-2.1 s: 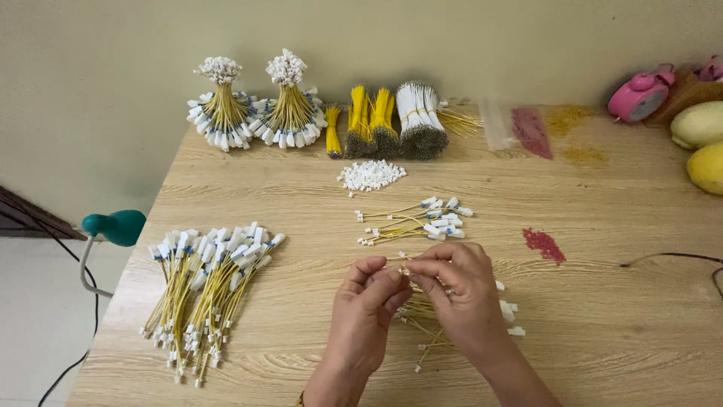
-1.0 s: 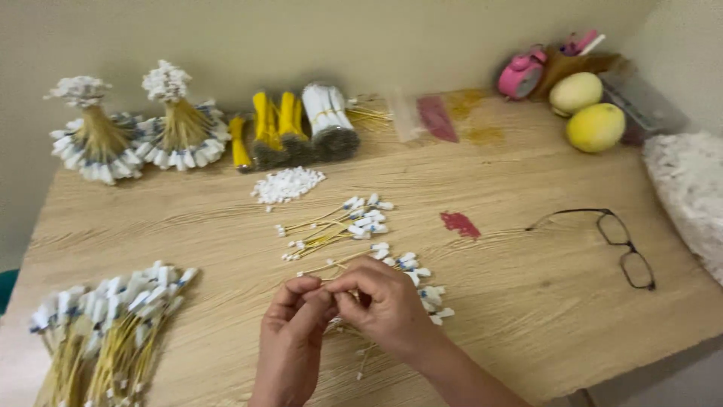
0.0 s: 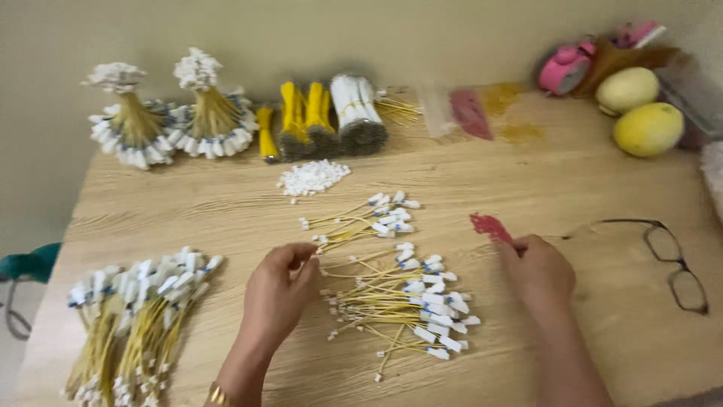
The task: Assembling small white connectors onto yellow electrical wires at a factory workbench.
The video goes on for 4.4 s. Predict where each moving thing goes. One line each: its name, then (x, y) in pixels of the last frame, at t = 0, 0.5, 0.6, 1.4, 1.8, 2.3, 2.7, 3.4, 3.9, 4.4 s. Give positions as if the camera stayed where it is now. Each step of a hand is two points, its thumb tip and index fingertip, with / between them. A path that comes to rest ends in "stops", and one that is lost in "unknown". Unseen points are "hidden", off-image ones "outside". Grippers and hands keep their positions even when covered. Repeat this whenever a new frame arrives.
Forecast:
yellow wire with white connectors: (342, 214) (335, 212) (338, 212) (331, 217) (351, 239) (356, 280) (354, 283) (358, 298) (370, 282) hidden
left hand: (313, 262)/(309, 252) (296, 228)/(293, 216) (299, 227)/(297, 222) (304, 224)/(296, 223) (322, 238)/(325, 234) (340, 281)/(341, 269) (349, 291)/(342, 266) (349, 301)/(344, 270) (343, 292)/(342, 274) (354, 218)/(351, 213)
right hand: (497, 242)/(514, 249) (507, 245)/(520, 245) (507, 241)/(514, 241) (502, 239)/(499, 231) (444, 249)/(439, 240) (362, 282)/(356, 271) (361, 293)/(355, 280) (371, 304)/(361, 297) (394, 271)/(391, 263) (515, 249)/(507, 240)

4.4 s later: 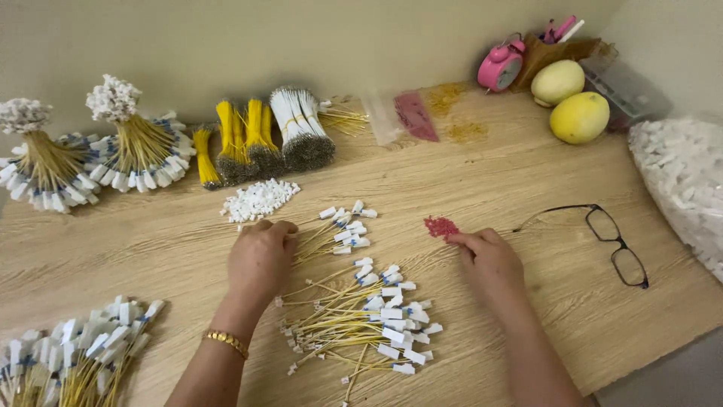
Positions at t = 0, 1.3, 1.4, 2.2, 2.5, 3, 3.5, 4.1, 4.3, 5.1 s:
yellow wire with white connectors: (311, 231) (299, 250) (301, 258) (305, 308) (304, 311) (297, 318) (300, 329) (318, 331) (327, 326) hidden
left hand: (294, 238)/(291, 232) (260, 268)/(268, 260) (264, 278)/(271, 268) (282, 319)/(288, 308) (282, 321)/(281, 305) (285, 329)/(282, 310) (291, 337)/(285, 312) (296, 340)/(291, 311) (302, 334)/(299, 311) (251, 249)/(242, 239)
right hand: (461, 250)/(453, 241) (457, 247)/(451, 245) (451, 252)/(444, 247) (331, 310)/(321, 305) (323, 316)/(318, 306) (303, 331)/(292, 319) (303, 336)/(300, 321) (313, 338)/(305, 334) (312, 338)/(307, 328) (437, 254)/(443, 246)

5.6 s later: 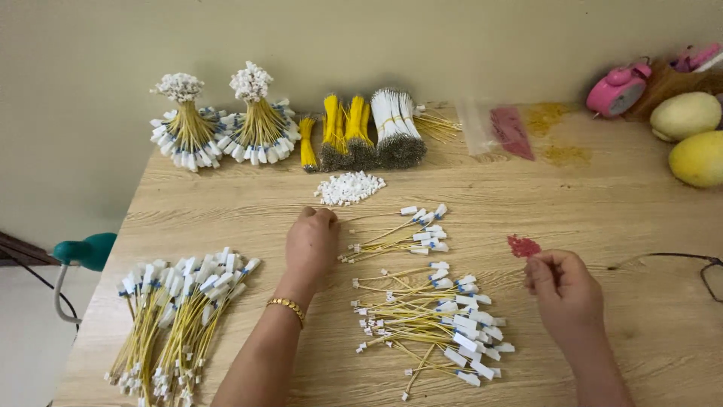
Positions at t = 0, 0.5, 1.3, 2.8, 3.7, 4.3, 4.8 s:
yellow wire with white connectors: (373, 216) (377, 227) (386, 299) hidden hidden hidden hidden
yellow wire with white connectors: hidden hidden hidden (400, 228) (391, 229) (385, 225) (383, 244)
left hand: (335, 222)/(331, 222) (346, 238)/(349, 232) (378, 300)/(373, 284) (351, 269)/(345, 263) (355, 250)/(355, 245) (351, 234)/(350, 228) (354, 261)/(358, 255)
right hand: (536, 264)/(536, 264) (478, 283)/(472, 270) (392, 307)/(389, 295) (547, 275)/(554, 273) (535, 264)/(547, 271) (541, 276)/(545, 272) (521, 270)/(519, 269)

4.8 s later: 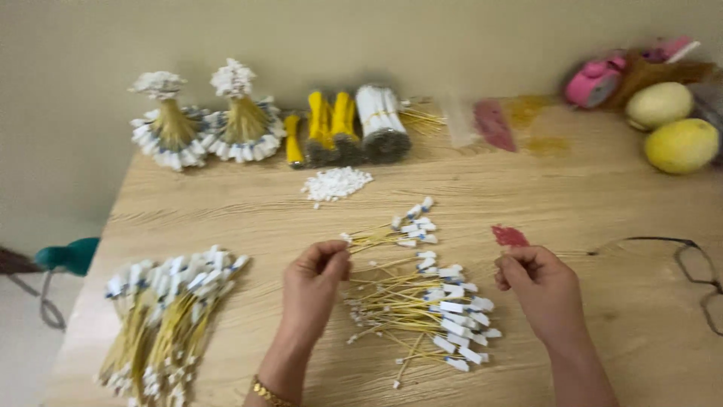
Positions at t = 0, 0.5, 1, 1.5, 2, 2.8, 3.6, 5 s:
yellow wire with white connectors: (373, 237) (376, 271) (375, 287) (376, 292) (379, 294) hidden hidden hidden
left hand: (344, 255)/(348, 249) (356, 277)/(358, 269) (367, 288)/(362, 271) (371, 294)/(367, 275) (366, 292)/(365, 274) (361, 290)/(356, 278) (343, 250)/(340, 247) (345, 229)/(343, 227)
right hand: (507, 259)/(506, 258) (398, 283)/(393, 272) (381, 289)/(380, 281) (381, 296)/(378, 287) (388, 295)/(383, 286) (511, 259)/(511, 252) (510, 255)/(514, 253) (446, 257)/(437, 251)

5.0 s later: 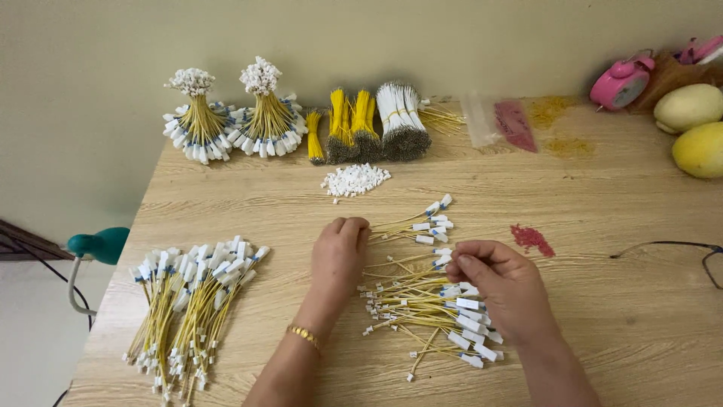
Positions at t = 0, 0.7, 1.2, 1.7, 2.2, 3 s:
yellow wire with white connectors: (395, 231) (393, 266) (397, 285) (399, 289) (400, 291) hidden
left hand: (366, 228)/(364, 225) (378, 264)/(378, 267) (386, 282)/(382, 270) (390, 288)/(388, 271) (391, 295)/(389, 273) (350, 258)/(347, 246)
right hand: (467, 258)/(458, 252) (408, 281)/(403, 270) (404, 289)/(403, 279) (403, 294)/(403, 285) (411, 297)/(408, 288) (518, 251)/(533, 254)

